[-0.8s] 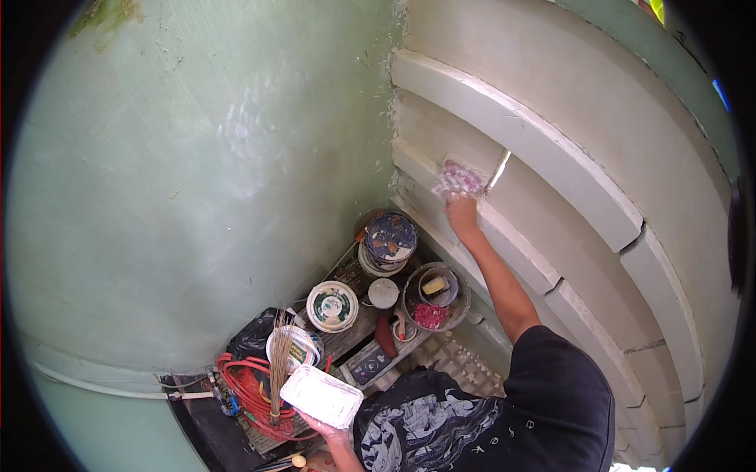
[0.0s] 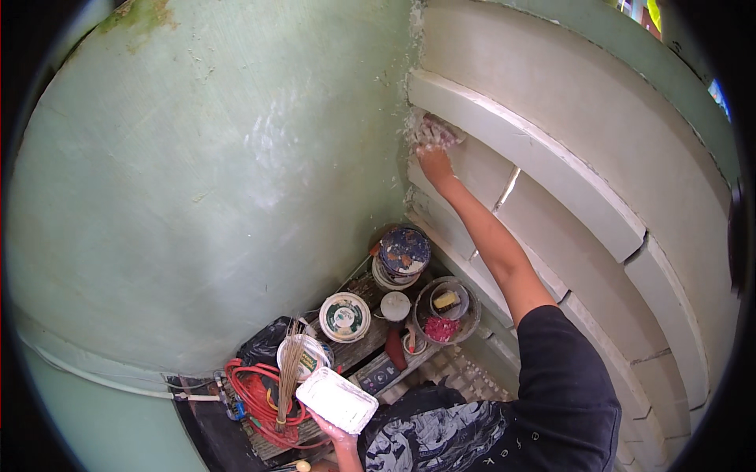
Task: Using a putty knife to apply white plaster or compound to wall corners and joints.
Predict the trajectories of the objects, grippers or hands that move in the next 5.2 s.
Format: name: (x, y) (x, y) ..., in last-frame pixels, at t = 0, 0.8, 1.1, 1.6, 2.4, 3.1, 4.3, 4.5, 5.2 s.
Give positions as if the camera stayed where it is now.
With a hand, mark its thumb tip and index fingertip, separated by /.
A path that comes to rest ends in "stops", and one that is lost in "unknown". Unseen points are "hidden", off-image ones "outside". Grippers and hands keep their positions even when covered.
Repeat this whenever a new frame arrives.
white rectangular plastic tub: (328, 409) (326, 414) (364, 362) (423, 364) (430, 390) (403, 446) (361, 423) (366, 412) (365, 450)
plaster-covered putty knife: (437, 132) (414, 193) (464, 318) (454, 383) (471, 406) (454, 450) (434, 136) (429, 158) (427, 128)
right hand: (418, 149)/(418, 147) (416, 198)/(410, 185) (481, 316)/(480, 305) (463, 387)/(473, 371) (477, 402)/(465, 384) (464, 438)/(461, 418) (417, 166)/(415, 159) (411, 178)/(411, 177) (410, 150)/(404, 142)

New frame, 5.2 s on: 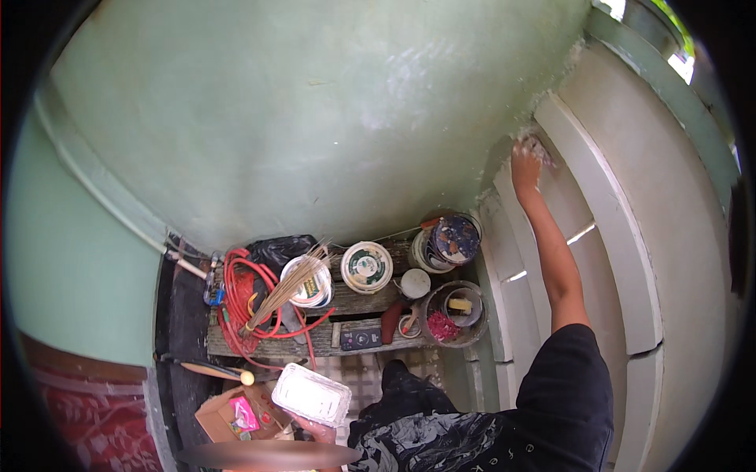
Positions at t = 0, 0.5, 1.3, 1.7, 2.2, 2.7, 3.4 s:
white rectangular plastic tub: (312, 395) (301, 425) outside outside outside outside outside
plaster-covered putty knife: (539, 150) (470, 177) (318, 387) (323, 434) (354, 421) (351, 469) outside
left hand: (292, 404)/(306, 382) (286, 448)/(286, 423) outside outside outside outside outside
right hand: (514, 159)/(513, 150) (468, 191)/(457, 169) (326, 385)/(321, 380) (324, 428)/(322, 427) (365, 418)/(359, 417) (362, 470)/(358, 467) outside

